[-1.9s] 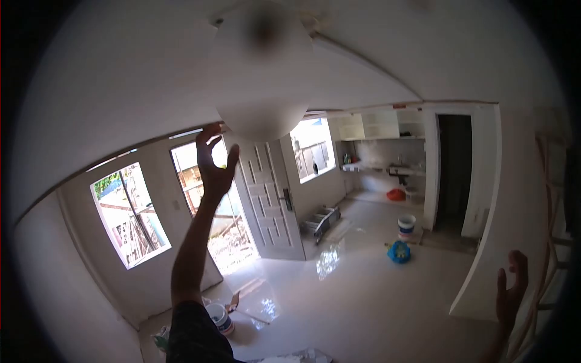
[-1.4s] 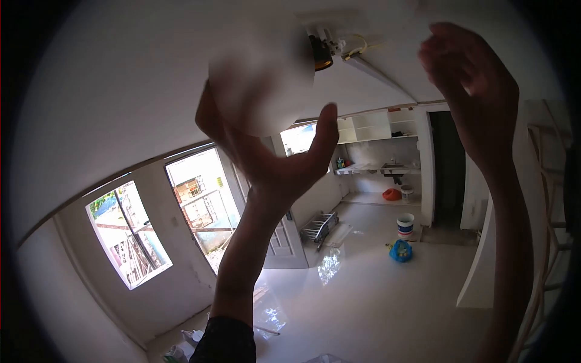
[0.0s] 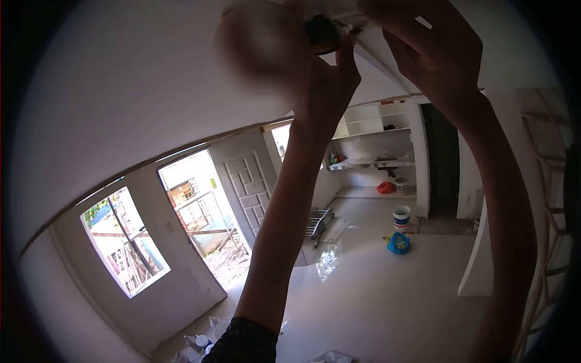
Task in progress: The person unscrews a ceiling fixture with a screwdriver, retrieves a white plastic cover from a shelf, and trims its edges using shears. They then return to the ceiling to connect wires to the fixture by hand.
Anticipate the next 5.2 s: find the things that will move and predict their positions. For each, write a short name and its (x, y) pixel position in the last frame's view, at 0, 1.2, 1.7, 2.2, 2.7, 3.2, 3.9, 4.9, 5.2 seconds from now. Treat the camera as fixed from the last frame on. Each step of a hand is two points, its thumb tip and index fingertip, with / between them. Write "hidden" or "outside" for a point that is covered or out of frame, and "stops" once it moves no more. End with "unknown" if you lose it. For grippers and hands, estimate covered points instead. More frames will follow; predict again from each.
white electrical wire: (361, 16) (391, 27) (397, 26) (402, 25) (407, 9) (396, 7) hidden (348, 37) (386, 24)
left hand: (332, 29)/(284, 8) (333, 50)/(273, 17) (332, 88)/(330, 76) (378, 82)/(352, 26) (373, 72)/(356, 31) (368, 71)/(358, 40) (347, 169)/(357, 151) (358, 59)/(334, 49) (364, 51)/(348, 36)
right hand: (376, 13)/(377, 11) (401, 13)/(405, 5) (406, 11)/(408, 0) (411, 27)/(420, 11) (405, 23)/(410, 11) (399, 20)/outside (392, 10)/(401, 1) (401, 19)/(400, 8) (388, 27)/(384, 12)

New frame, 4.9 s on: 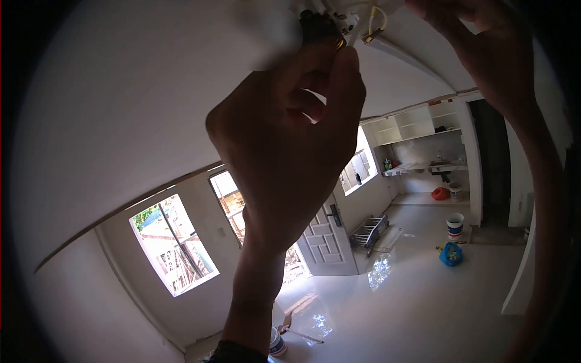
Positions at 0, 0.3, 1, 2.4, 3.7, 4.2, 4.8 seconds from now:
white electrical wire: (354, 34) (393, 10) outside outside (402, 7) outside (373, 27)
yellow wire with black tape: (374, 33) (374, 33) (381, 33) (400, 22) (387, 29) (388, 30) (381, 28)
left hand: (369, 60)/(340, 52) (372, 49)/(351, 34) (391, 80)/(370, 46) (376, 32)/(385, 28) (384, 50)/(363, 39) (383, 47)/(375, 38) (362, 48)/(350, 32)
right hand: (412, 2)/outside (401, 15)/outside (416, 5)/outside (427, 8)/outside (415, 4)/outside (440, 13)/outside (408, 22)/(401, 3)

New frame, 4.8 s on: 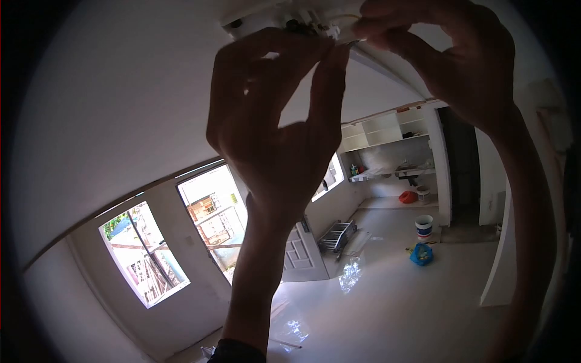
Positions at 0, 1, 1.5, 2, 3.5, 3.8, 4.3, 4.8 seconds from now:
white electrical wire: (348, 36) (342, 46) (327, 46) (331, 41) (326, 37) (328, 36) (329, 39) (357, 47)
left hand: (336, 57)/(326, 41) (320, 74)/(328, 59) (325, 77)/(293, 66) (332, 72)/(317, 73) (319, 66)/(308, 73) (321, 67)/(310, 76) (312, 68)/(311, 70) (335, 88)/(334, 65)
right hand: (382, 33)/(378, 15) (367, 35)/(374, 27) (353, 38)/(359, 35) (349, 29)/(360, 29) (383, 34)/(363, 25) (350, 33)/(354, 27) (351, 37)/(369, 39) (369, 62)/(369, 48)

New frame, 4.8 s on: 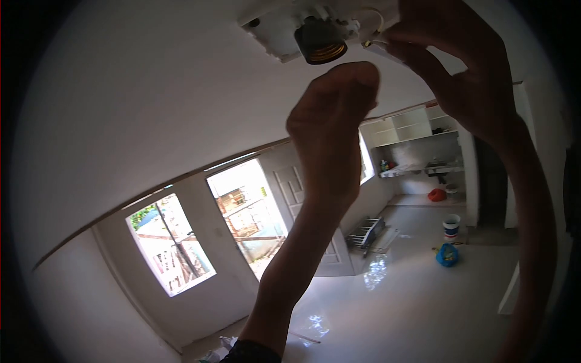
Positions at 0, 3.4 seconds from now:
left hand: (359, 81)/(357, 58) outside

